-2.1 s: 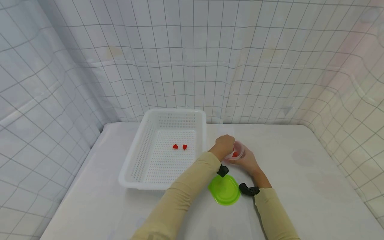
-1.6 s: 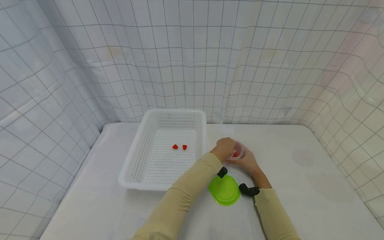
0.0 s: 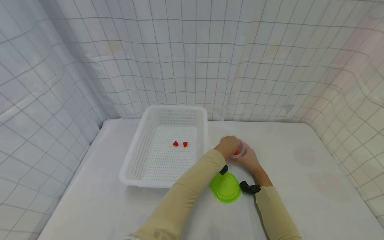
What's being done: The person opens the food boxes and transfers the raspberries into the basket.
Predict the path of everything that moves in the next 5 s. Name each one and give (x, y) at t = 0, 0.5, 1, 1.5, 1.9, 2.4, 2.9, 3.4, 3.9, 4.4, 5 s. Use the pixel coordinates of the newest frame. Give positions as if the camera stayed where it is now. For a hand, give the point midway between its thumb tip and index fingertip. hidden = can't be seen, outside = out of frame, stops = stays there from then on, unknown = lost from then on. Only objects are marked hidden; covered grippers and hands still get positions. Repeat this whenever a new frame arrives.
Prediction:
red raspberry: hidden hidden hidden hidden (222, 135) (209, 132) (195, 136) (189, 142) (186, 144) (186, 145) (187, 149)
left hand: (228, 150) (231, 150) (228, 144) (221, 138) (215, 135) (203, 131) (189, 135) (182, 141) (180, 144) (178, 146) (182, 149)

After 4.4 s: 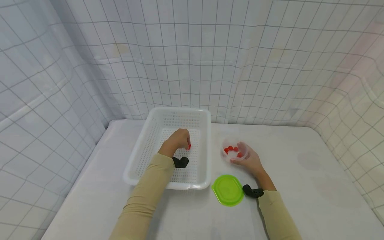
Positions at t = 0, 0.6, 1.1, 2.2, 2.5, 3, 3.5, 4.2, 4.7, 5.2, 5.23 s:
red raspberry: (190, 146) (191, 151) (192, 152) (188, 163) stops
left hand: (182, 148) (185, 150) (186, 151) (186, 145) (189, 138) (202, 129) (213, 132) (219, 135) (223, 139) (228, 142) (228, 143)

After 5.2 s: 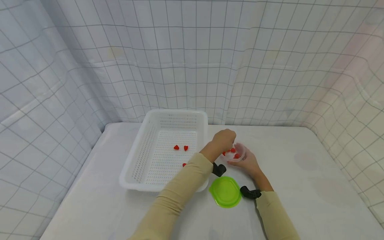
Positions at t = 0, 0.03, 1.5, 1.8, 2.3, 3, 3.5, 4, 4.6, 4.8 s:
left hand: (225, 144) (225, 144) (231, 149) (232, 149) (232, 150) (236, 154) (237, 153) (235, 151) stops

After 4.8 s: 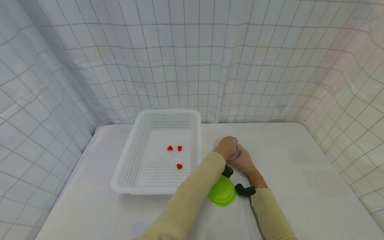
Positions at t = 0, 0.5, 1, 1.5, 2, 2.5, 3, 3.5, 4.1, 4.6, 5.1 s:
red raspberry: hidden hidden hidden (218, 133) (206, 130) (195, 131) (186, 133) (176, 137) hidden hidden hidden
left hand: (228, 148) (228, 144) (219, 138) (211, 137) (200, 133) (189, 133) (180, 135) (169, 138) (164, 149) (162, 152) (160, 153)

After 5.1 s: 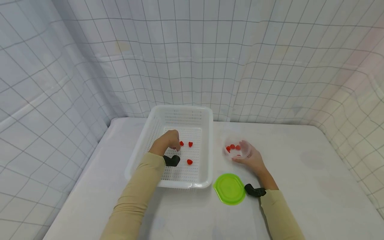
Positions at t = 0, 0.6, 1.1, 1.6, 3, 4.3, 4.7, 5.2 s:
left hand: (171, 147) (171, 149) (171, 149) (172, 149) (189, 135) (218, 134) (225, 137) (228, 141)

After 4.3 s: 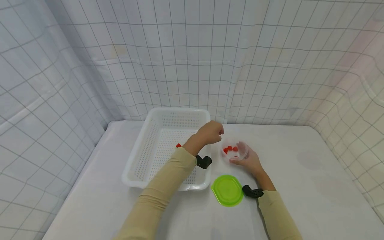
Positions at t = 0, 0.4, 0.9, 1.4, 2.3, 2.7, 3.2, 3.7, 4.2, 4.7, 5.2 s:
left hand: (215, 135) (222, 138) (225, 143) (229, 145) (230, 148) (233, 150) (234, 153) (237, 157) stops

